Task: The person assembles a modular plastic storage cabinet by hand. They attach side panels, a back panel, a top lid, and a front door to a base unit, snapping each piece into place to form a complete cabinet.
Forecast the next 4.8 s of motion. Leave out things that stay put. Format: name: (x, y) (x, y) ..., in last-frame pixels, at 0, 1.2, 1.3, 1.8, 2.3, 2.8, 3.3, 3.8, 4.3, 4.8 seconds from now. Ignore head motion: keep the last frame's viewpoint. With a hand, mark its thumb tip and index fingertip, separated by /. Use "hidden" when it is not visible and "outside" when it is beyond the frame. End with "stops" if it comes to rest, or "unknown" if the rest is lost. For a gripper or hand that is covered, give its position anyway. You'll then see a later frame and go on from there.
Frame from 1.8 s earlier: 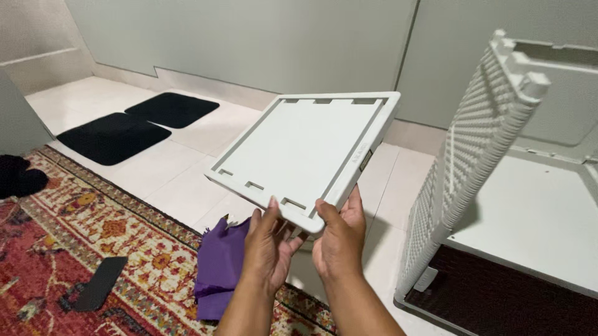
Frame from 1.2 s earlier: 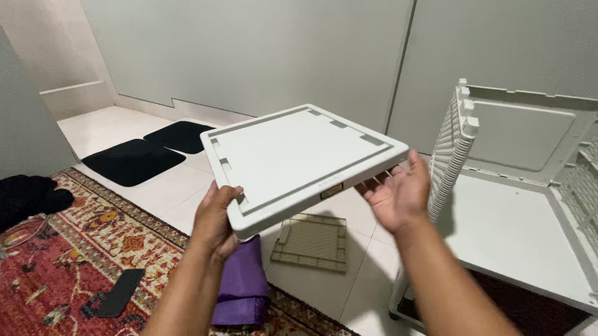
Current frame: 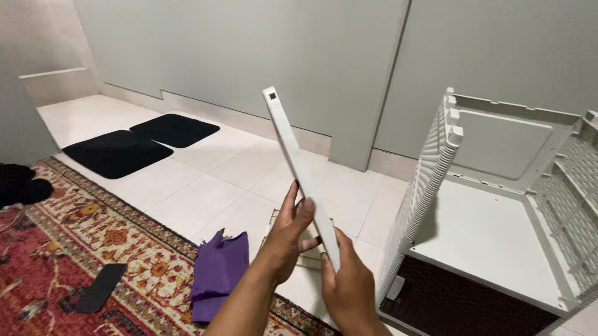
white plastic cabinet lid: (301, 175) (299, 172) (301, 171) (299, 183) (299, 189) (308, 204) (312, 221) (323, 206) stops
left hand: (308, 204)/(296, 186) (242, 220)/(247, 192) (243, 218)/(249, 191) (260, 238)/(249, 224) (262, 236)/(246, 228) (249, 242)/(236, 224) (249, 241)/(238, 221) (250, 209)/(255, 205) (252, 211)/(253, 196) (252, 202)/(249, 188)
right hand: (324, 259)/(337, 226) (384, 194)/(387, 186) (385, 192)/(386, 185) (374, 199)/(377, 179) (377, 223)/(381, 198) (388, 242)/(396, 229) (379, 219)/(380, 212) (381, 208)/(380, 199) (391, 200)/(387, 192) (389, 203)/(392, 193)

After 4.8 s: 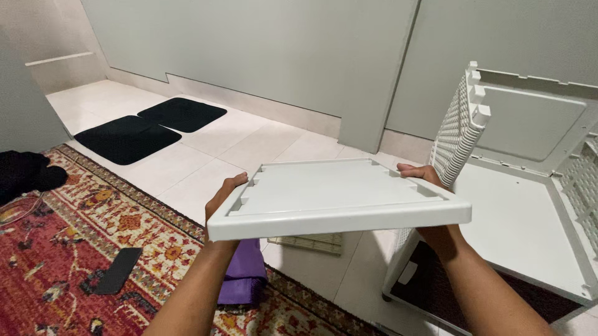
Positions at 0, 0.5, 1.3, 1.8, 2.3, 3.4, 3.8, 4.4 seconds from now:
white plastic cabinet lid: (332, 194) (339, 188) (306, 182) (309, 190) (305, 204) (310, 203) (301, 209) (305, 202)
left hand: (252, 191)/(248, 176) (247, 195)/(248, 181) (273, 207)/(210, 171) (296, 194)/(265, 176) (235, 199)/(217, 189) (209, 255)/(199, 220) (198, 272)/(191, 239) (197, 232)/(192, 215)
right hand: (399, 190)/(403, 178) (409, 182)/(407, 173) (382, 199)/(379, 179) (351, 185)/(340, 170) (341, 201)/(381, 147) (406, 228)/(402, 211) (384, 250)/(392, 227) (399, 226)/(396, 204)

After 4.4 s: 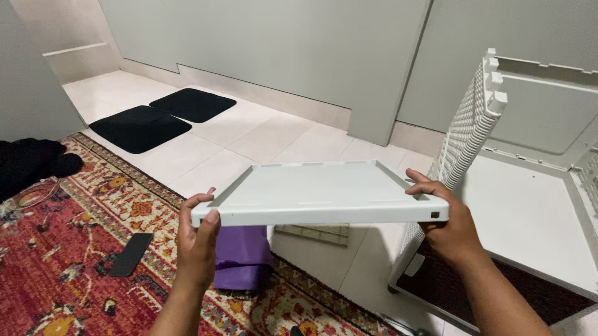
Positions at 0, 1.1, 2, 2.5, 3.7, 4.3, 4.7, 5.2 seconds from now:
white plastic cabinet lid: (318, 189) (323, 184) (352, 163) (337, 174) (326, 180) (335, 185) (321, 155) (347, 87)
left hand: (212, 214)/(208, 198) (237, 146)/(214, 144) (302, 180)/(297, 159) (262, 193)/(254, 186) (253, 220)/(256, 193) (254, 200)/(249, 186) (241, 172)/(235, 171) (269, 140)/(216, 90)
right hand: (410, 216)/(408, 194) (413, 165)/(426, 148) (338, 182)/(351, 147) (437, 146)/(425, 151) (426, 212)/(425, 189) (449, 168)/(425, 167) (438, 138)/(425, 146) (511, 72)/(492, 74)

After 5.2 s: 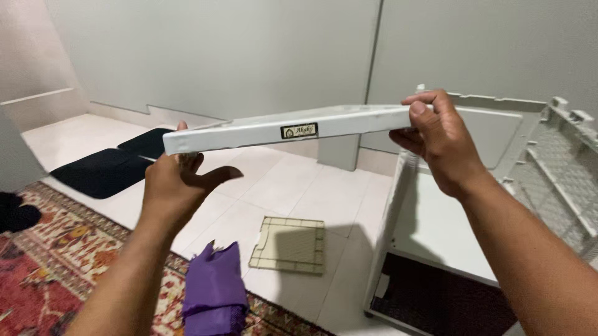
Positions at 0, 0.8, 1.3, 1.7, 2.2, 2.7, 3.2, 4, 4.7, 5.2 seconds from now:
white plastic cabinet lid: (294, 124) (487, 72) (551, 94) (549, 105) (541, 111) (539, 110) (531, 109) (540, 112) stops
left hand: (232, 173)/(183, 132) (420, 100)/(394, 73) (489, 120)/(460, 92) (492, 130)/(462, 102) (488, 135)/(461, 110) (484, 139)/(457, 113) (480, 137)/(457, 114) (479, 139)/(458, 111) (440, 154)/(445, 111) (434, 156)/(442, 116)
right hand: (414, 106)/(406, 106) outside outside outside outside outside outside outside outside outside

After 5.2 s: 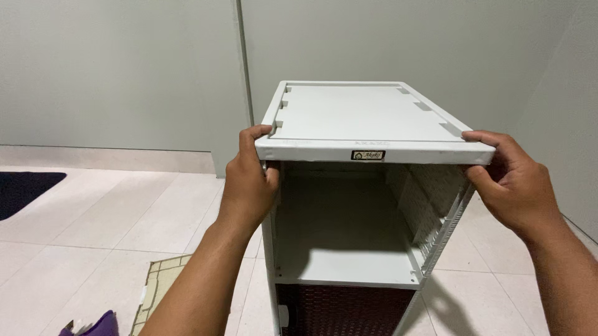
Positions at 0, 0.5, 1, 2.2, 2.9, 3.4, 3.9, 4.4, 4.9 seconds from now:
beige woven-pattern door panel: (168, 285) (168, 285) (168, 285) (183, 281) (180, 285) (163, 301) (149, 295) (165, 299) (186, 299)
left hand: (264, 172)/(263, 132) (283, 186)/(243, 138) (177, 271)/(180, 252) (120, 305)/(137, 298) (88, 330)/(92, 322) outside outside/(55, 325) outside/(74, 332) outside/(83, 332)
right hand: (470, 171)/(470, 140) (463, 174)/(488, 133) (288, 277)/(284, 258) (222, 304)/(222, 304) (247, 307)/(251, 306) (276, 305)/(272, 304) (280, 295)/(278, 280) (249, 285)/(250, 265) (250, 287)/(251, 289)

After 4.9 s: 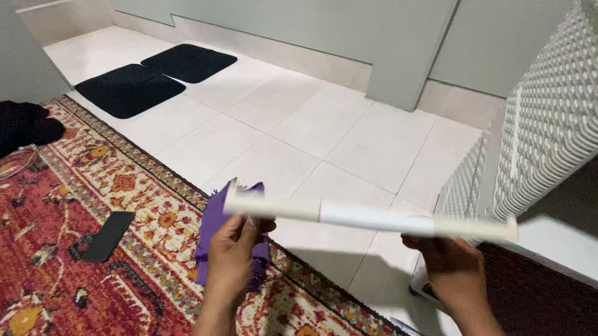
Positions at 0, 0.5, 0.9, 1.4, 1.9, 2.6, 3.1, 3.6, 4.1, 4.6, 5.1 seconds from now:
beige woven-pattern door panel: (360, 218) (344, 252) (343, 234) (332, 198) (316, 201) (292, 209) (328, 202) (334, 198) (337, 198) (337, 196) (340, 212)
left hand: (255, 219)/(258, 202) (262, 230)/(263, 206) (266, 230)/(256, 200) (271, 215)/(262, 198) (354, 245)/(334, 222) (248, 243)/(267, 222) (255, 221)/(255, 210) (262, 219)/(264, 206) (264, 216)/(262, 201) (259, 217)/(256, 201) (251, 212)/(257, 206)
right hand: (415, 235)/(412, 236) (430, 242)/(423, 213) (419, 248)/(409, 230) (399, 248)/(394, 227) (367, 272)/(357, 247) (410, 232)/(409, 216) (412, 239)/(404, 224) (420, 238)/(413, 220) (415, 244)/(414, 230) (409, 245)/(414, 230) (408, 249)/(410, 241)

